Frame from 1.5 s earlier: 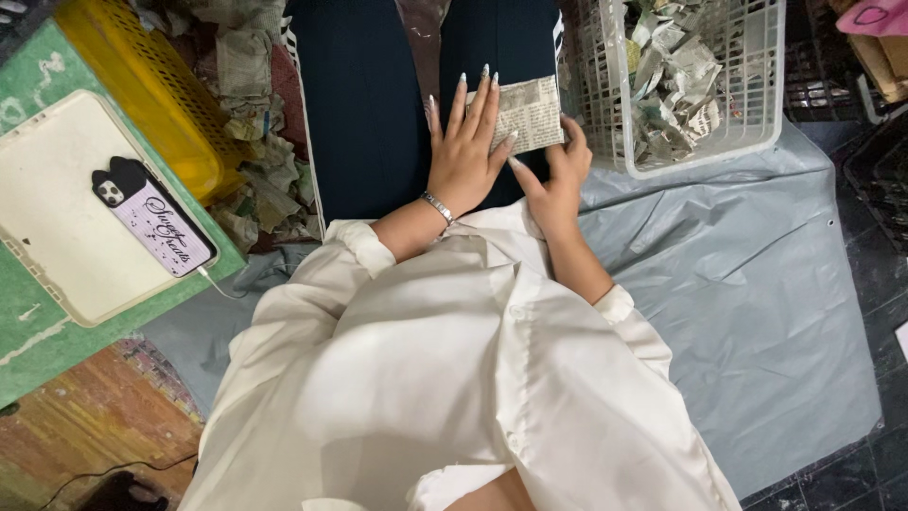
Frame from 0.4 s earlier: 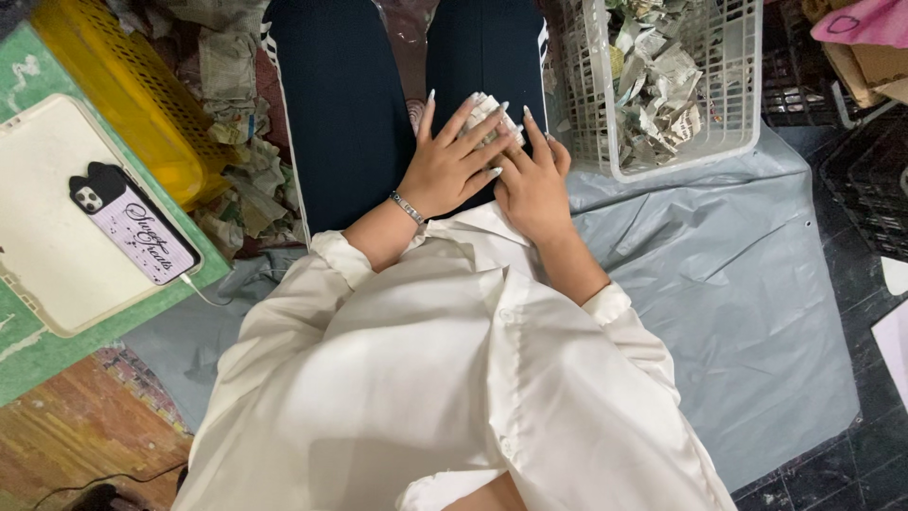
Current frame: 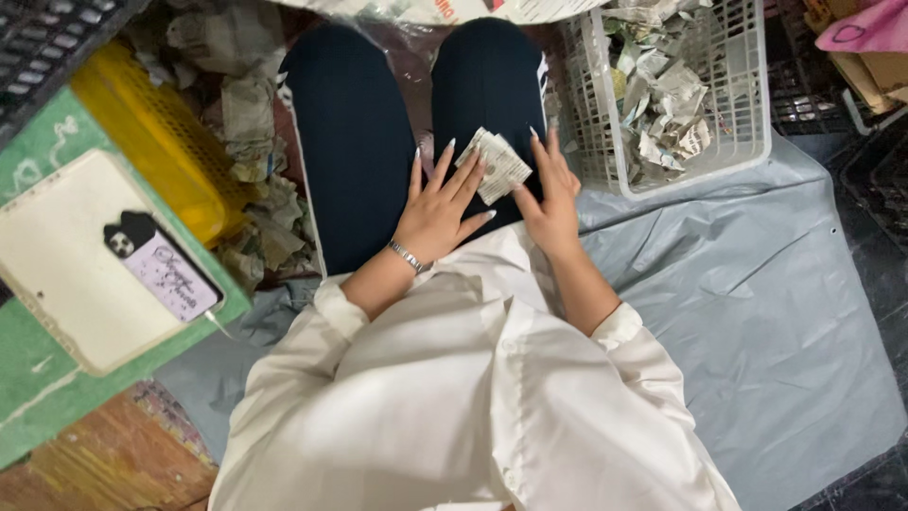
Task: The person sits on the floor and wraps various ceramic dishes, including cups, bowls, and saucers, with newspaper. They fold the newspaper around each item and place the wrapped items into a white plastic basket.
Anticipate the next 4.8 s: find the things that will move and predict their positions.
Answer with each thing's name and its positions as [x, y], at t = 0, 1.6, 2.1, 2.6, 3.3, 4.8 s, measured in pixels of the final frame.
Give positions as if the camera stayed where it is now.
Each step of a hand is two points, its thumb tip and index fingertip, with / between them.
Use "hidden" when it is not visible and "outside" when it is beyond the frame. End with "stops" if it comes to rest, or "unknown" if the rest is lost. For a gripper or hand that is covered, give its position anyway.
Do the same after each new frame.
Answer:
left hand: [492, 216]/[483, 158] outside outside outside outside outside

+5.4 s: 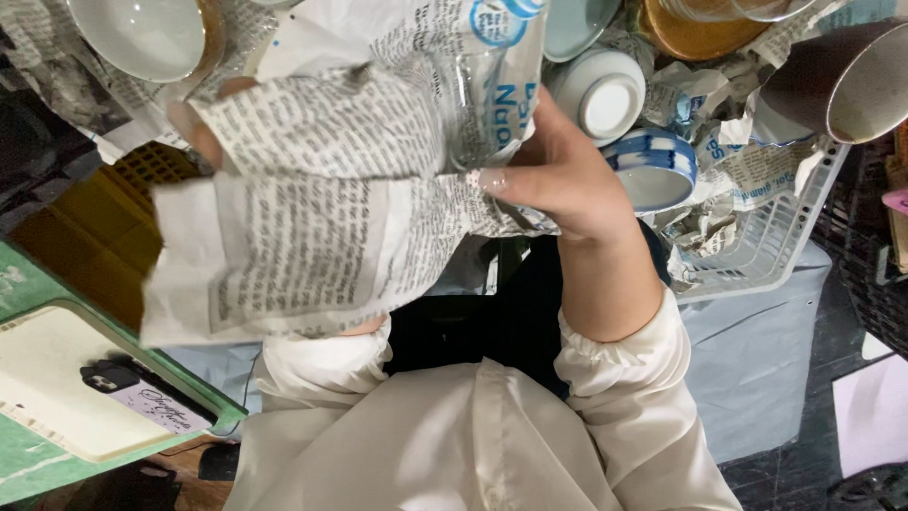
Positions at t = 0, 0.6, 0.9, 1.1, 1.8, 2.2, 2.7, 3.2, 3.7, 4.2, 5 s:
newspaper sheet with blue lettering: [348, 177] [381, 162] [395, 95] [378, 91] outside [496, 21] [509, 65] [512, 324] [490, 389] [494, 360] [492, 298]
small clear glass: [478, 106] [525, 141] [722, 54] [822, 88] outside outside outside hidden hidden hidden hidden
left hand: [290, 126]/[327, 85] [232, 135]/[281, 83] [240, 82]/[302, 23] [230, 25]/outside outside [303, 1]/outside [363, 74]/[423, 38] [486, 342]/[544, 334] [470, 373]/[508, 342] [421, 341]/[467, 286] [493, 332]/[522, 309]
right hand: [490, 182]/[482, 69] [506, 122]/[525, 41] [638, 69]/[698, 18] [785, 41]/outside outside outside [764, 42]/outside [487, 399]/[547, 357] [525, 420]/[524, 413] [524, 416]/[503, 412] [598, 358]/[598, 330]

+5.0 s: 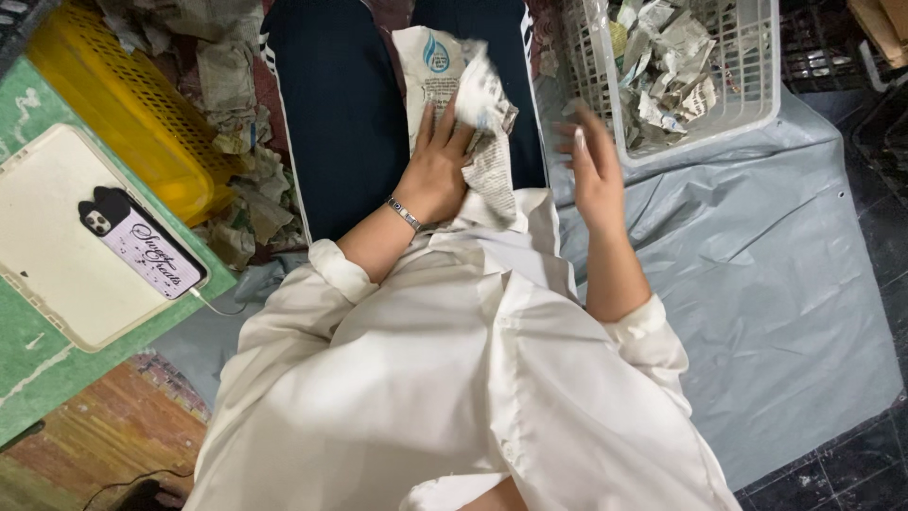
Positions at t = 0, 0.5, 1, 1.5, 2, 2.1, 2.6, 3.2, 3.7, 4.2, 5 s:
newspaper sheet with blue lettering: [461, 121] [472, 130] [478, 152] [479, 168] [480, 157] [481, 151] [481, 121] [472, 145] [467, 153] [491, 153] [490, 139]
left hand: [473, 172]/[492, 126] [503, 194]/[521, 139] [501, 198]/[522, 144] [450, 204]/[474, 179] [400, 211]/[416, 182] [396, 219]/[415, 180] [383, 165]/[398, 152] [432, 178]/[433, 172] [522, 184]/[514, 177] [533, 203]/[535, 175] [475, 150]/[476, 105]
right hand: [575, 144]/[567, 116] [533, 113]/[540, 73] [541, 182]/[511, 175] [544, 194]/[533, 190] [544, 152]/[541, 144] [547, 146]/[544, 135] [554, 124]/[549, 128] [517, 179]/[520, 131] [528, 187]/[532, 165] [657, 144]/[699, 127] [540, 141]/[544, 131]

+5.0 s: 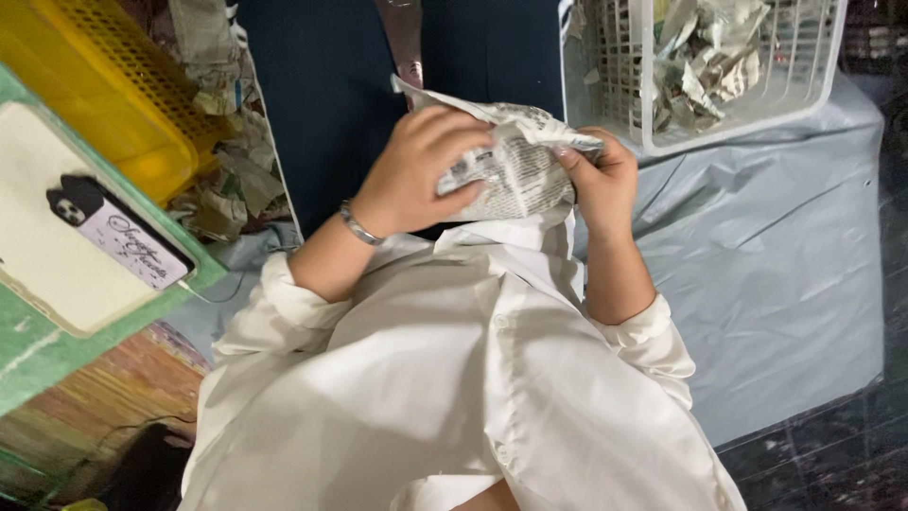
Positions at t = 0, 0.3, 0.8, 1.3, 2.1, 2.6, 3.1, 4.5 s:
newspaper sheet with blue lettering: [504, 159] [496, 157] [483, 159] [500, 126] [448, 155] [476, 164] [481, 148] [490, 156]
left hand: [486, 186]/[489, 137] [454, 188]/[444, 157] [449, 136]/[445, 120] [441, 163]/[406, 80] [438, 159]/[438, 140] [437, 162]/[453, 127] [498, 218]/[505, 172] [517, 242]/[512, 165]
right hand: [560, 153]/[566, 141] [572, 128]/[565, 131] [539, 148]/[545, 137] [576, 122]/[560, 122] [569, 169]/[557, 124] [524, 182]/[533, 150] [547, 117]/[545, 116] [498, 256]/[502, 224]

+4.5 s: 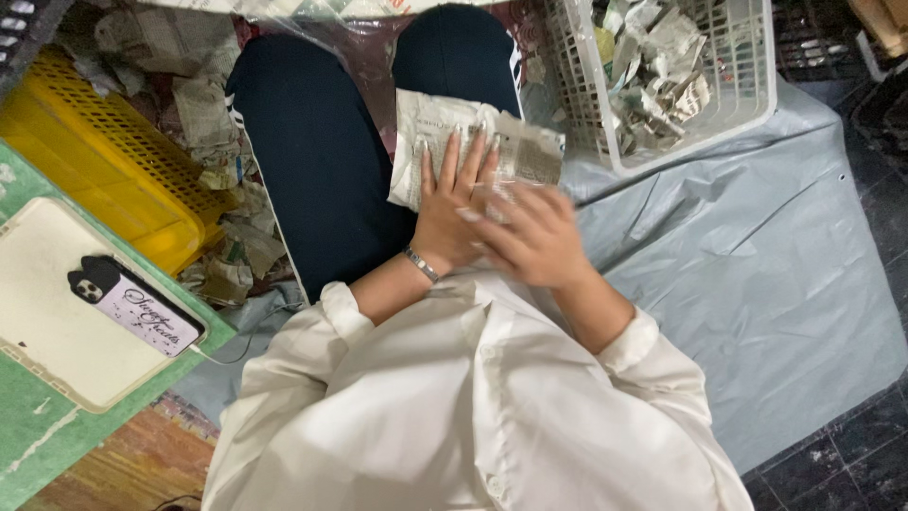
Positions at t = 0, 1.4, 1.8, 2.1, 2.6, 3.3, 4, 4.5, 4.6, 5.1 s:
newspaper sheet with blue lettering: [475, 150] [514, 160] [511, 129] [511, 129] [518, 127] [480, 117] [486, 99] [475, 142] [474, 152] [480, 167]
left hand: [509, 228]/[495, 155] [502, 200]/[514, 152] [497, 181]/[511, 126] [490, 175]/[484, 102] [470, 169]/[487, 99] [477, 164]/[444, 83] [477, 166]/[468, 107] [481, 224]/[454, 161] [476, 253]/[462, 182] [449, 199]/[484, 187]
right hand: [492, 229]/[493, 195] [549, 223]/[534, 215] [497, 222]/[485, 204] [497, 219]/[474, 204] [514, 180]/[509, 190] [470, 170]/[484, 111] [485, 187]/[486, 133] [508, 206]/[481, 185] [512, 210]/[486, 195] [534, 200]/[522, 200]

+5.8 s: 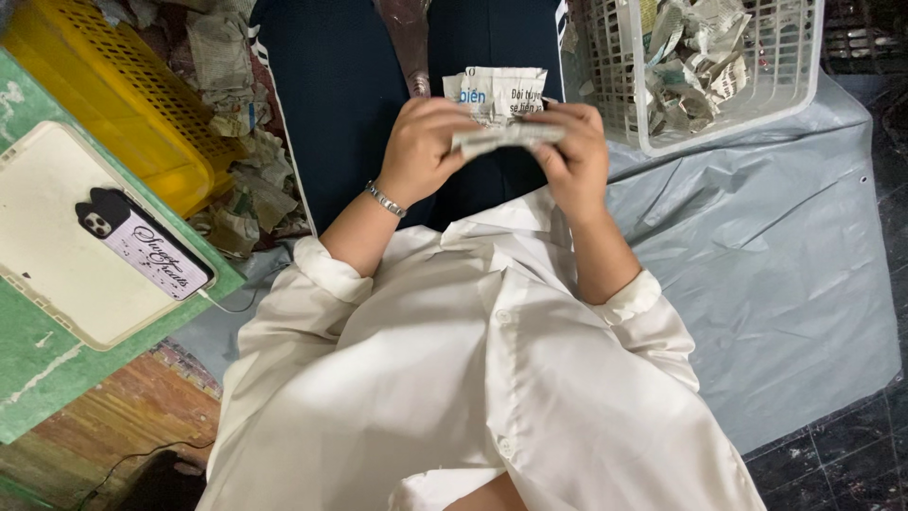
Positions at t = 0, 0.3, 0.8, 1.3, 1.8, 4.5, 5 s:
newspaper sheet with blue lettering: [499, 114] [500, 128] [522, 160] [498, 174] [494, 155] hidden hidden
left hand: [479, 140]/[473, 134] [476, 112]/[452, 94] [517, 171]/[516, 137] [498, 191]/[501, 188] [497, 153]/[489, 119] outside outside
right hand: [531, 139]/[527, 127] [527, 116]/[558, 105] [541, 159]/[557, 150] [498, 203]/[504, 155] [508, 155]/[505, 133] unknown

